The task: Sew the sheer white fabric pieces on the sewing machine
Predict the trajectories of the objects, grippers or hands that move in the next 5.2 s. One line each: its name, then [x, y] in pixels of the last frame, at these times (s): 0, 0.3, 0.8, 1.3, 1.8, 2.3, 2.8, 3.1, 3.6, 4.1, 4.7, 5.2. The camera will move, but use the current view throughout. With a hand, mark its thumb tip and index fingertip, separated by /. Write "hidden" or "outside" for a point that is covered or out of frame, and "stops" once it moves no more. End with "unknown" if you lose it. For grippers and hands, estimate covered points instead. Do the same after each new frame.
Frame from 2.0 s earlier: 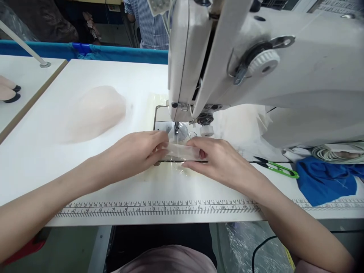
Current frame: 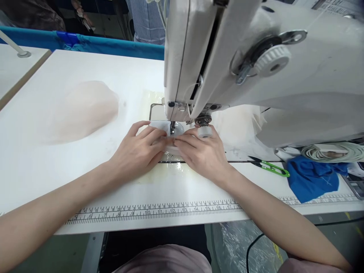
sheer white fabric piece: [172, 146] [173, 145] [173, 143] [172, 137] [173, 142] [173, 142] [173, 139] stops
left hand: [162, 145]/[172, 142] [163, 155]/[174, 148] [164, 152]/[174, 144] [166, 136]/[171, 137] [166, 151]/[175, 144] [164, 154]/[175, 147] [165, 147]/[176, 139] [165, 147]/[174, 140] [165, 144]/[174, 137] [165, 144]/[175, 135] [166, 149]/[158, 140] [166, 144]/[172, 138]
right hand: [182, 143]/[177, 145] [184, 148]/[179, 154] [183, 145]/[179, 149] [182, 133]/[180, 135] [179, 145]/[177, 148] [181, 146]/[176, 148] [183, 141]/[178, 144] [184, 140]/[177, 143] [185, 139]/[175, 139] [186, 138]/[176, 136] [189, 139]/[176, 137] [187, 140]/[176, 142]

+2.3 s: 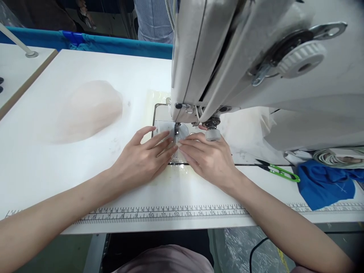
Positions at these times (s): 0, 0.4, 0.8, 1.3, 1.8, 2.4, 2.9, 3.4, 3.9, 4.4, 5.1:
left hand: [169, 156]/[179, 148] [170, 149]/[181, 141] [169, 149]/[179, 141] [169, 146]/[178, 139] [170, 146]/[180, 137] [171, 151]/[162, 142] [170, 146]/[176, 139] [175, 157]/[178, 139] [178, 159]/[180, 139] [179, 157]/[179, 137] [168, 158]/[179, 148]
right hand: [185, 148]/[181, 150] [188, 143]/[183, 145] [189, 142]/[182, 144] [190, 140]/[180, 141] [190, 139]/[181, 137] [194, 141]/[181, 138] [192, 142]/[180, 144] [183, 144]/[182, 140] [183, 143]/[184, 140] [183, 143]/[183, 132] [185, 155]/[181, 155]

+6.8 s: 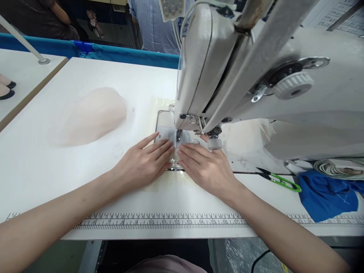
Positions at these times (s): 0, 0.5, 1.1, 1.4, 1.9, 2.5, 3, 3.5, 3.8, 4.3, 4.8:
sheer white fabric piece: [176, 148] [176, 143] [175, 142] [163, 151] [174, 156] [177, 159] [177, 168] [176, 168] [176, 167] [176, 169] [176, 172]
left hand: [171, 161]/[176, 148] [173, 160]/[175, 142] [172, 152]/[174, 133] [177, 187]/[171, 180] [166, 148]/[163, 151] [169, 153]/[169, 154] [172, 165]/[170, 165] [171, 162]/[172, 163] [170, 160]/[171, 161] [168, 160]/[170, 163] [171, 164]/[170, 166]
right hand: [182, 158]/[179, 153] [182, 153]/[180, 147] [184, 153]/[183, 146] [181, 165]/[167, 158] [192, 166]/[184, 177] [189, 156]/[183, 149] [183, 160]/[181, 157] [180, 164]/[179, 161] [182, 165]/[178, 160] [185, 164]/[179, 164] [185, 166]/[179, 166]

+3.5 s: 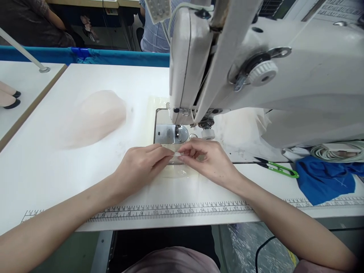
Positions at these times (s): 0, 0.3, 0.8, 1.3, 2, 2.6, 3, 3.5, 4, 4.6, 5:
sheer white fabric piece: [176, 161] [176, 160] [176, 161] [175, 164] [177, 172] [186, 193] [182, 170] [183, 158] [185, 156] [181, 154] [181, 153]
left hand: [170, 155]/[172, 157] [170, 154]/[170, 155] [167, 155]/[169, 157] [170, 158]/[169, 160] [170, 159]/[175, 157] [180, 178]/[180, 184] [175, 159]/[175, 153] [174, 162]/[180, 152] [174, 156]/[180, 147] [174, 154]/[180, 145] [174, 153]/[181, 143]
right hand: [180, 157]/[178, 154] [181, 158]/[177, 153] [183, 157]/[178, 157] [183, 158]/[178, 158] [186, 169]/[186, 175] [186, 178]/[188, 183] [183, 150]/[180, 153] [183, 142]/[179, 137] [196, 139]/[192, 134] [184, 146]/[185, 138] [184, 145]/[185, 137]

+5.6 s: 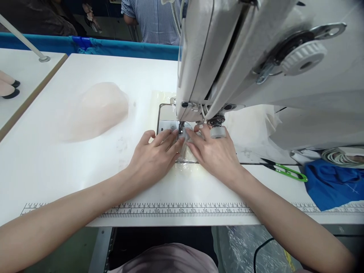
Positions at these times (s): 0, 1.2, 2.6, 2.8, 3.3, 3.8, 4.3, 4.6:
sheer white fabric piece: [184, 149] [186, 140] [182, 144] [181, 142] [181, 142] [180, 141] stops
left hand: [178, 149]/[185, 138] [177, 139]/[184, 140] [178, 157]/[183, 144] [177, 153]/[183, 139] [176, 154]/[181, 143] [177, 152]/[181, 139] [179, 149]/[180, 134] [179, 148]/[180, 132]
right hand: [189, 140]/[188, 131] [193, 138]/[188, 140] [192, 151]/[186, 153] [190, 149]/[186, 148] [182, 156]/[183, 144] [183, 153]/[182, 141] [184, 149]/[182, 138] [183, 148]/[182, 135]

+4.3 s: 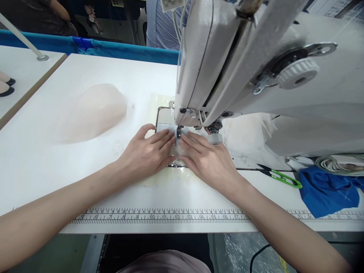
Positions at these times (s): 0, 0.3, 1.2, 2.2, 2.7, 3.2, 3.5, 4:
sheer white fabric piece: [177, 143] [177, 143] [182, 140] [177, 139] [181, 136] [180, 137] [181, 136] [176, 141]
left hand: [177, 153]/[178, 138] [177, 153]/[178, 137] [176, 154]/[185, 141] [175, 154]/[177, 139] [179, 161]/[180, 143] [184, 166]/[181, 141] [183, 164]/[182, 140] [171, 153]/[177, 143]
right hand: [182, 154]/[180, 142] [181, 153]/[180, 139] [193, 145]/[185, 139] [190, 156]/[177, 150] [196, 149]/[182, 143] [197, 149]/[183, 141] [197, 149]/[184, 139] [190, 145]/[182, 149]

